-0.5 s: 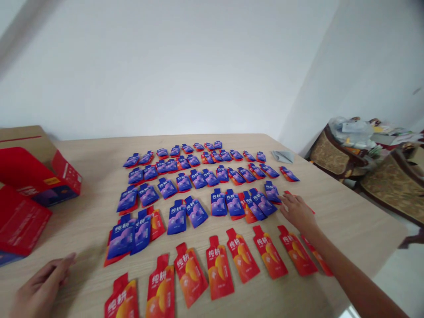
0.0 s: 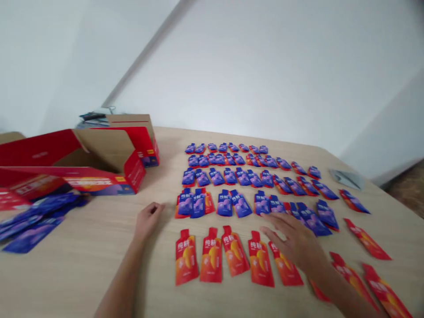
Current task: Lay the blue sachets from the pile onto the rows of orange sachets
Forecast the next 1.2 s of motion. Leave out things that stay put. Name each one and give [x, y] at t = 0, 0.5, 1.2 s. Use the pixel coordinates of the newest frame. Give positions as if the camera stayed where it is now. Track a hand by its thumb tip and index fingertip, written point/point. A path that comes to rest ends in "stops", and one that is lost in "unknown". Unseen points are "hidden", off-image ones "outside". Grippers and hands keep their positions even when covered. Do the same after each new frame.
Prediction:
right hand: [270, 231]/[263, 220] [101, 236]/[93, 225] outside/[7, 259]

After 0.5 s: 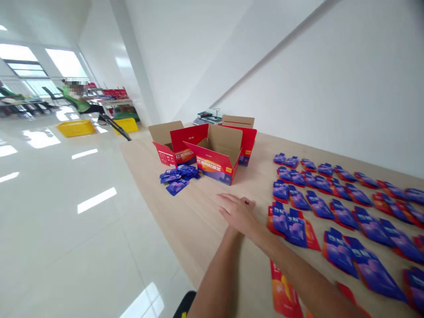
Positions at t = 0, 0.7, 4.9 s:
right hand: [221, 207]/[216, 196] [166, 205]/[169, 191] unknown

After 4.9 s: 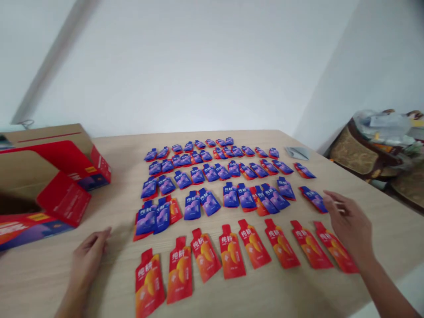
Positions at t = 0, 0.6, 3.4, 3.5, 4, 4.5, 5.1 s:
blue sachet: hidden hidden outside outside [122, 244] [109, 237] [115, 243]
right hand: [326, 200]/[325, 194] [214, 309]/[214, 304] outside [32, 250]/[12, 259] [114, 234]/[109, 221] [104, 252]/[121, 241] [115, 261]/[129, 256]

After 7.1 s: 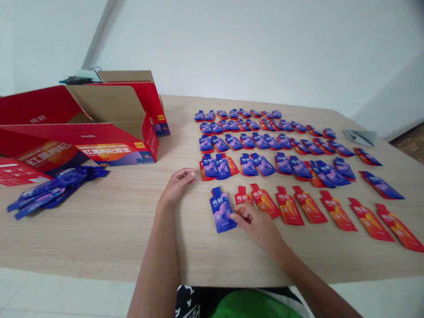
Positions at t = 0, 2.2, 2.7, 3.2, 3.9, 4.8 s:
blue sachet: hidden hidden hidden [169, 171] [182, 165] [251, 207]
right hand: [233, 215]/[236, 212] [74, 185]/[55, 184] [51, 167]/[35, 166] [156, 153]/[153, 141] [187, 175]/[188, 171] [256, 210]/[254, 199]

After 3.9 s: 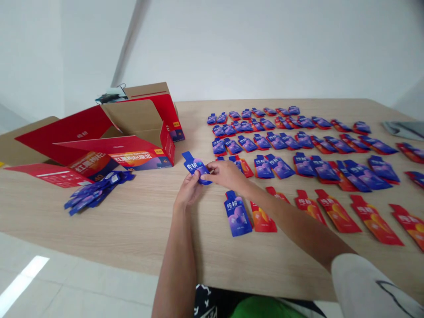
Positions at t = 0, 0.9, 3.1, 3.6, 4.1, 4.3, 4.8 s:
blue sachet: [197, 169] [267, 211] hidden hidden hidden hidden [262, 213]
blue sachet: hidden hidden hidden hidden [116, 176] [116, 181] [189, 174]
left hand: [199, 171]/[205, 169] [206, 178]/[208, 168] unknown
right hand: [202, 178]/[203, 174] [273, 214]/[271, 202] [122, 185]/[119, 180] [126, 187]/[127, 178] [125, 178]/[119, 175] [122, 172]/[115, 167] [188, 159]/[181, 151]

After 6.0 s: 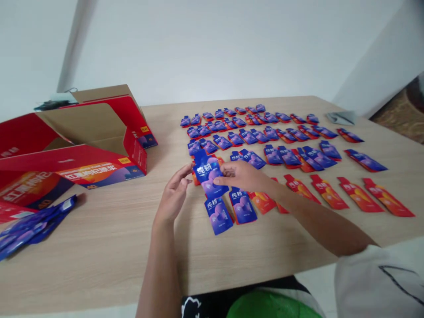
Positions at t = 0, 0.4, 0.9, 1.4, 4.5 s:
blue sachet: [210, 175] [265, 191] [262, 196] [261, 197] hidden
left hand: [186, 178]/[192, 167] [176, 172]/[177, 171] [170, 172]/[170, 175] [170, 170]/[172, 175] [162, 177]/[169, 183]
right hand: [216, 181]/[225, 183] [270, 192]/[270, 193] [266, 196]/[262, 187] [266, 195]/[265, 185] [98, 199]/[88, 189]

